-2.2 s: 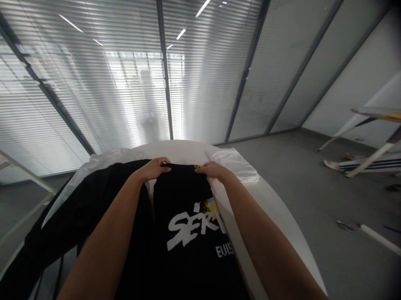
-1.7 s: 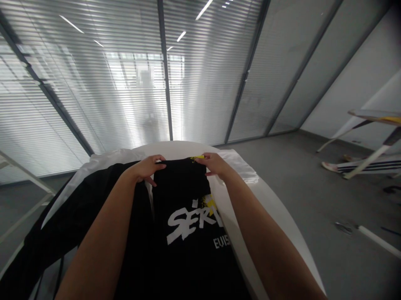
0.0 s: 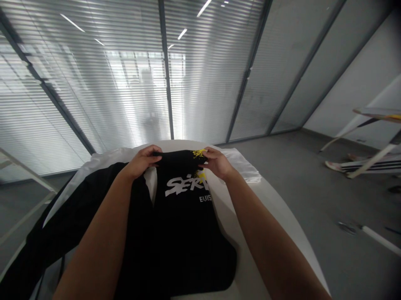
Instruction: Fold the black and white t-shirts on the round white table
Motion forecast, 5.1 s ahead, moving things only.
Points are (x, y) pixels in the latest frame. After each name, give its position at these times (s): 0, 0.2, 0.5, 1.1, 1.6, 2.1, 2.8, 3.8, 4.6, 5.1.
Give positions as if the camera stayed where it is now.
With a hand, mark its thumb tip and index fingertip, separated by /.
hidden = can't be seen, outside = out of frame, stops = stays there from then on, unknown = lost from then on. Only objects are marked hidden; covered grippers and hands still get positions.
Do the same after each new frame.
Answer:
black t-shirt with white and yellow print: (189, 215) (189, 216) (189, 219) (190, 223) (190, 224) (190, 224) (187, 210) (183, 202) stops
left hand: (162, 157)/(161, 154) (160, 163)/(160, 160) (159, 176)/(162, 171) (158, 167)/(160, 169) (182, 169)/(179, 164) (178, 172)/(175, 174) (167, 162)/(170, 163) (161, 171)/(168, 169) (177, 182)/(173, 184) (172, 177)/(168, 182)
right hand: (202, 153)/(204, 155) (203, 159)/(204, 159) (204, 167)/(204, 168) (210, 165)/(206, 168) (185, 174)/(187, 166) unknown

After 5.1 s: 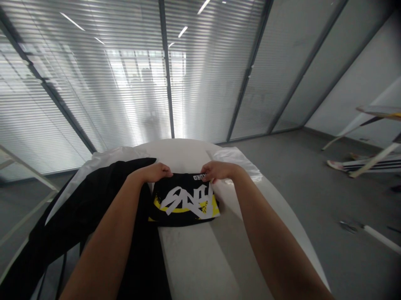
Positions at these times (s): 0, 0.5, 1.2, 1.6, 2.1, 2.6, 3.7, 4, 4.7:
black t-shirt with white and yellow print: (185, 199) (186, 201) (185, 204) (185, 199) (198, 150) (236, 161) (277, 197) stops
black Nike t-shirt: (85, 227) (85, 227) (85, 227) (85, 227) (85, 227) (85, 227) (85, 227) (85, 227) outside
left hand: (173, 176)/(169, 180) (170, 179)/(163, 183) (165, 190)/(167, 189) (164, 186)/(167, 184) (162, 142)/(163, 141) (173, 171)/(174, 167) (120, 209)/(118, 195) (107, 223)/(110, 207) (77, 235)/(78, 216)
right hand: (203, 182)/(202, 181) (205, 180)/(206, 180) (201, 186)/(198, 182) (202, 181)/(198, 179) (219, 138)/(218, 136) (243, 168)/(244, 169) (231, 184)/(228, 173) (187, 227)/(183, 213) (187, 230)/(182, 216)

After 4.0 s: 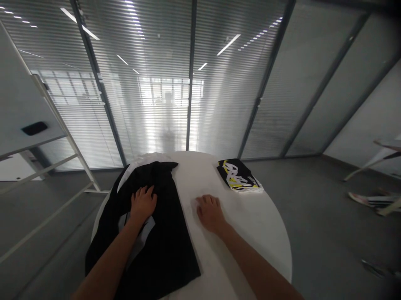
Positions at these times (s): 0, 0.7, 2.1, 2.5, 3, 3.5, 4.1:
black Nike t-shirt: (145, 228) (144, 227) (164, 207) (163, 206) (171, 216) (171, 217) (237, 181)
left hand: (154, 195)/(153, 187) (138, 197)/(137, 189) (162, 143)/(171, 143) (140, 143)/(147, 155) (166, 182)/(167, 171) (159, 174)/(156, 178) (162, 106)/(164, 106)
right hand: (201, 205)/(199, 198) (201, 207)/(198, 199) (193, 185)/(196, 170) (221, 163)/(222, 166) (232, 168)/(232, 165) (241, 171)/(240, 176) (358, 78)/(347, 79)

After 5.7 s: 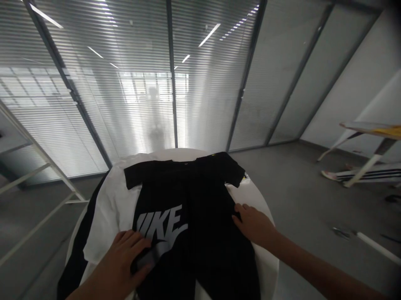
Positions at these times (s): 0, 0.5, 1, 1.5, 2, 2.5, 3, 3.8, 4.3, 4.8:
black Nike t-shirt: (191, 223) (191, 225) (192, 228) (191, 226) (187, 217) (187, 217) (187, 217) (187, 217) (186, 213) (188, 217)
left hand: (147, 261)/(152, 248) (143, 280)/(151, 278) (107, 287)/(109, 291) (127, 230)/(133, 232) (151, 189)/(151, 183) (151, 194)/(151, 186) (150, 194)/(152, 186) (151, 193)/(152, 186) (135, 177)/(135, 179) (134, 172)/(130, 174)
right hand: (234, 215)/(236, 212) (240, 229)/(233, 213) (254, 223)/(247, 216) (249, 223)/(243, 209) (203, 200)/(204, 190) (184, 196)/(186, 188) (184, 195)/(186, 188) (184, 195)/(185, 187) (177, 182)/(178, 178) (159, 178)/(159, 171)

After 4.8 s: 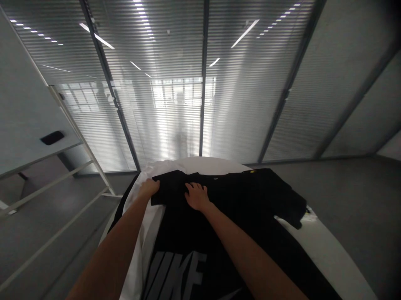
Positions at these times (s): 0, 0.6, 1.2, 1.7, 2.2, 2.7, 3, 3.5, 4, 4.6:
left hand: (160, 181)/(157, 182) (151, 174)/(151, 174) (176, 164)/(180, 163) (179, 196)/(175, 184) (185, 207)/(191, 198) (186, 211)/(191, 206) (184, 211)/(191, 206) (183, 212)/(189, 208) (187, 213)/(189, 201) (185, 213)/(186, 200)
right hand: (186, 192)/(186, 184) (179, 182)/(179, 176) (178, 164)/(174, 164) (185, 169)/(181, 166) (192, 175)/(191, 177) (186, 177)/(184, 176) (191, 174)/(189, 173) (200, 186)/(198, 177) (198, 199)/(196, 191) (236, 217)/(233, 203)

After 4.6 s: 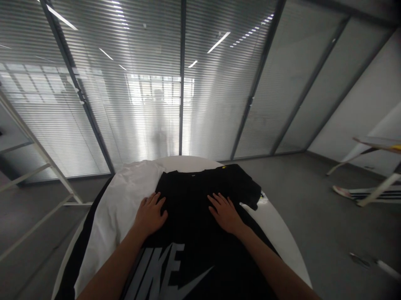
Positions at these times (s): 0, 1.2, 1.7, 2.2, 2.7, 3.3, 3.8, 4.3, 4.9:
left hand: (164, 211)/(165, 198) (178, 206)/(179, 196) stops
right hand: (210, 208)/(208, 196) (215, 208)/(210, 199) (264, 185)/(269, 183) unknown

